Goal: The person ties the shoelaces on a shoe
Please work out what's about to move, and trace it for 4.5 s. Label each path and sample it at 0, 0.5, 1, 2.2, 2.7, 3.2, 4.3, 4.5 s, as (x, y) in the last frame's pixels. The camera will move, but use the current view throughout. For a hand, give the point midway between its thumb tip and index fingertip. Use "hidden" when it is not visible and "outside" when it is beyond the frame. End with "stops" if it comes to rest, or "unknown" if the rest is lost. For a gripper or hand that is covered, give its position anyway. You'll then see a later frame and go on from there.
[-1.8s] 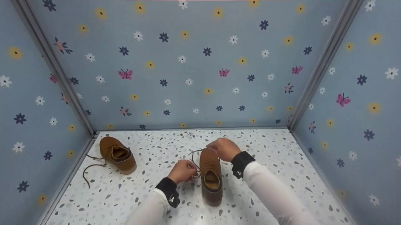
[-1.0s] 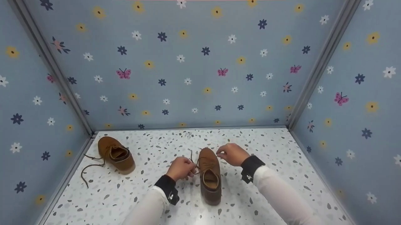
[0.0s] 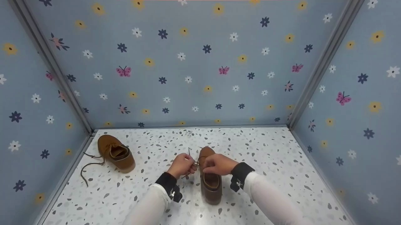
left hand: (189, 158) (188, 158) (187, 164) (185, 160) (185, 160) (192, 160) (214, 180) (215, 183)
right hand: (200, 168) (202, 164) (205, 161) (206, 160) (210, 157) stops

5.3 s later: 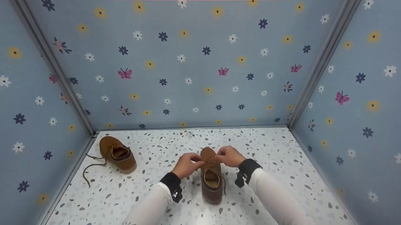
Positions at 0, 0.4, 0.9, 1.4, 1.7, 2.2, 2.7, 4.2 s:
right hand: (212, 155) (213, 155) (212, 154) (213, 154) (212, 154) (209, 152) (211, 152) (212, 165)

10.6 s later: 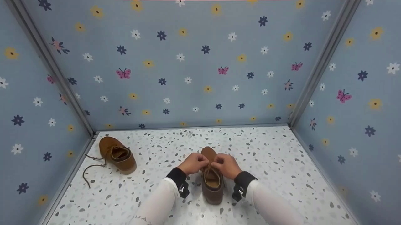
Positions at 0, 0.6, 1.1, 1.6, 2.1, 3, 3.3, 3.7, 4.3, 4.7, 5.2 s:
right hand: (208, 160) (208, 161) (208, 161) (208, 161) (209, 162) (212, 160) (208, 169) (207, 173) (214, 162) (214, 160) (217, 159)

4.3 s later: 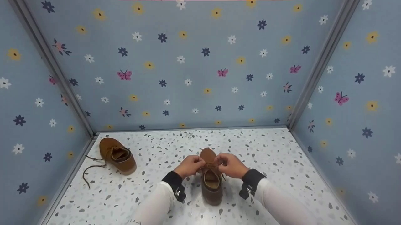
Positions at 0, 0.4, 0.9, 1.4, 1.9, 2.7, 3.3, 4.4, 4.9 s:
left hand: (200, 161) (199, 160) (197, 160) (194, 160) (193, 160) (189, 161) (186, 162) stops
right hand: (214, 163) (213, 161) (217, 160) (220, 159) (224, 160) (227, 159) (230, 159) (231, 161) (230, 163)

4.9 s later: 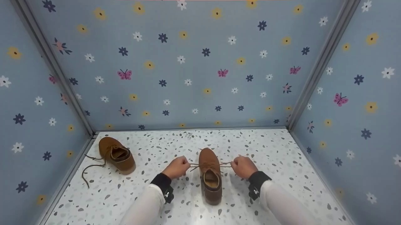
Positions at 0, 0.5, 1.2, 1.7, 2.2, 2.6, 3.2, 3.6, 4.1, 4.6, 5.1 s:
brown lace-up shoe: (211, 176) (210, 176) (211, 176) (210, 176) (210, 176) (210, 175) (210, 175) (212, 171) (232, 150) (240, 145) (241, 146)
left hand: (183, 163) (185, 162) (184, 162) (180, 161) (168, 153) (144, 145) (126, 152) (126, 156) (126, 155) (125, 156) (124, 152)
right hand: (229, 163) (229, 160) (226, 159) (218, 159) (209, 175) (205, 188) (209, 191) (214, 182) (231, 160) (238, 154) (239, 153)

